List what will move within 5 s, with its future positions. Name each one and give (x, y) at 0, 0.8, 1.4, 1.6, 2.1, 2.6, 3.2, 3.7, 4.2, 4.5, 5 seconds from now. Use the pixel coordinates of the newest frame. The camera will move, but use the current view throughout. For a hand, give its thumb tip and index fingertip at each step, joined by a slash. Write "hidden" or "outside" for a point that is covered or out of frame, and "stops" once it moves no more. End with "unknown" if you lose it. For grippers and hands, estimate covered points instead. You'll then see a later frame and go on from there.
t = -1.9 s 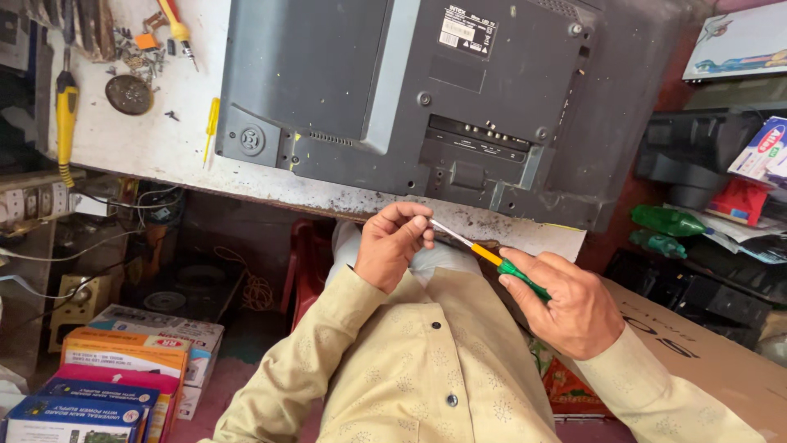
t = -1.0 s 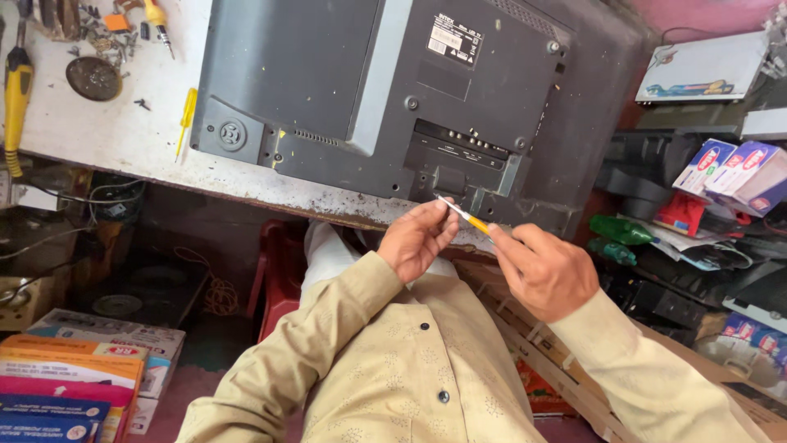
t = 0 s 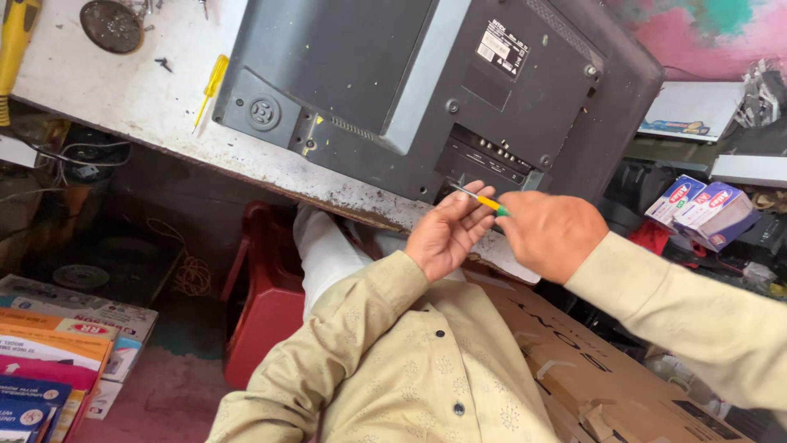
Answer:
green and yellow screwdriver: (496, 207) (501, 204) (494, 201) (502, 214) (516, 270) (539, 299) (592, 275) (556, 296) (556, 302) (562, 307) (604, 313)
small dark screw: (164, 64) (164, 64) (164, 64) (164, 64) hidden hidden (412, 207) (453, 252) (445, 258) (442, 263) (451, 269)
left hand: (462, 196)/(477, 189) (475, 180)/(487, 190) (186, 112)/(178, 107) (159, 54)/(140, 41) (159, 57)/(155, 41) (153, 55)/(154, 60) (418, 201)/(422, 200) (457, 257)/(463, 253) (446, 257)/(452, 255) (446, 261)/(451, 261) (456, 266)/(462, 268)
right hand: (505, 223)/(506, 209) (502, 216)/(524, 213) (497, 209)/(502, 205) (504, 228)/(508, 215) (515, 284)/(520, 267) (537, 311)/(545, 294) (590, 295)/(603, 275) (572, 313)/(582, 302) (570, 311)/(578, 308) (571, 319)/(580, 313) (589, 323)/(641, 319)

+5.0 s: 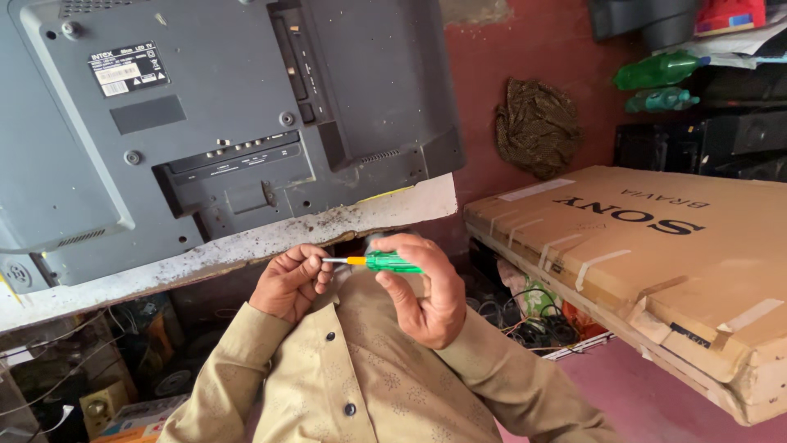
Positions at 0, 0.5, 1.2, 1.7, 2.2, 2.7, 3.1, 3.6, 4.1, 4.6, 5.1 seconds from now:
green and yellow screwdriver: (368, 261) (432, 249) (468, 228) (464, 165) (448, 156) (445, 150) (450, 155) (447, 199) (381, 238) (300, 266) (283, 282)
small dark screw: (322, 260) (367, 246) (398, 225) (419, 150) (417, 146) (412, 148) (411, 151) hidden hidden hidden hidden
left hand: (315, 258)/(322, 256) (360, 242)/(369, 242) (389, 219)/(402, 218) (377, 216)/(388, 215) (362, 217)/(374, 217) (352, 222)/(363, 219) (348, 227)/(358, 225) (363, 215)/(377, 201) (350, 234)/(355, 231) (298, 255)/(305, 252) (285, 260)/(292, 256)
right hand: (383, 273)/(406, 245) (442, 263)/(493, 235) (479, 239)/(532, 214) (469, 175)/(508, 158) (447, 166)/(476, 141) (461, 152)/(485, 130) (465, 160)/(489, 142) (475, 205)/(517, 186) (397, 242)/(433, 211) (317, 270)/(334, 231) (299, 285)/(314, 255)

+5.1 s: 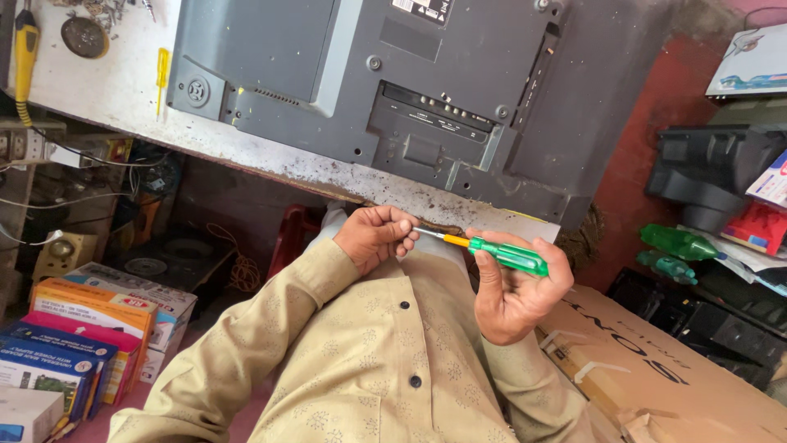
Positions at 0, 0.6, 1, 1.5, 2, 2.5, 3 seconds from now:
green and yellow screwdriver: (473, 245) (472, 203) (468, 193) (463, 193) (471, 192) (474, 188) (467, 181)
left hand: (405, 223)/(412, 223) (397, 222)/(406, 214) (387, 229)/(397, 214) (387, 223)/(396, 218) (410, 204)/(411, 192) (417, 195)/(418, 180) (418, 195)/(415, 181)
right hand: (478, 254)/(536, 240) (476, 214)/(514, 209) (473, 203)/(503, 193) (455, 201)/(481, 180) (465, 214)/(493, 186) (489, 200)/(510, 187) (472, 194)/(508, 181)

